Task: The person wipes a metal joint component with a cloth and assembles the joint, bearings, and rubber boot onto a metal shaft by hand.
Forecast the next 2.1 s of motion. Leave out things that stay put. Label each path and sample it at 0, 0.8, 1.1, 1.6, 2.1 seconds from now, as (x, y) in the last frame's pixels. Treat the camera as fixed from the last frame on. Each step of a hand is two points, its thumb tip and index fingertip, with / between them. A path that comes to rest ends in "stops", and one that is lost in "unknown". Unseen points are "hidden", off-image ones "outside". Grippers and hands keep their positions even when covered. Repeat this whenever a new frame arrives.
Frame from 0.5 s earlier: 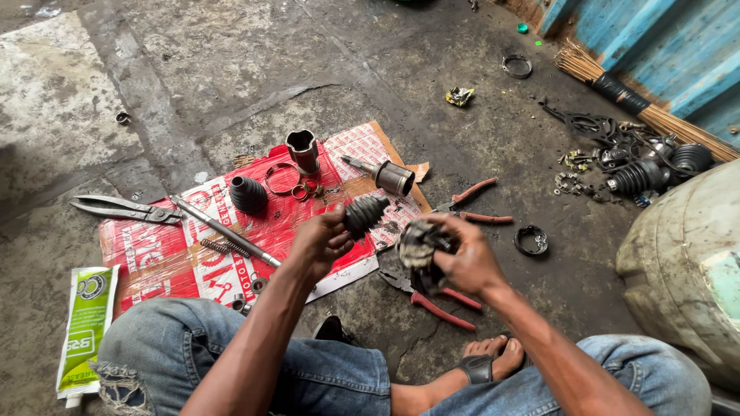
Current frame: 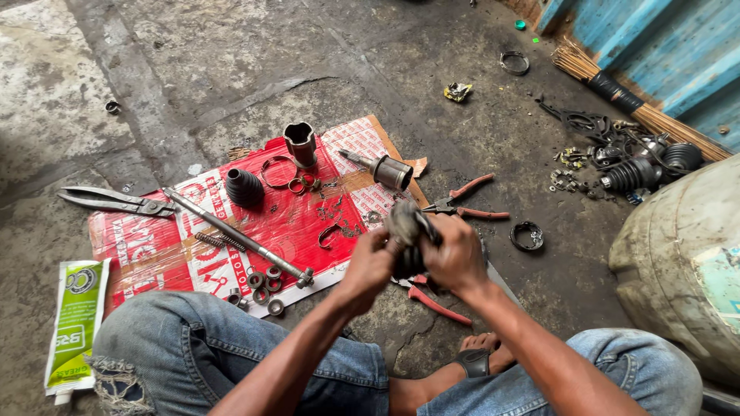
black ribbed rubber boot: (406, 257) (376, 322) (372, 319) (366, 324) (366, 324)
grease-stained cloth: (412, 226) (527, 239) (547, 224) (543, 266) (520, 240)
left hand: (401, 240)/(406, 249) (366, 303)/(369, 296) (361, 313)/(359, 297) (372, 265)/(362, 250) (385, 253)/(374, 244)
right hand: (413, 237)/(417, 221) (506, 201)/(527, 215) (558, 188)/(565, 201) (516, 248)/(549, 216) (504, 227)/(517, 199)

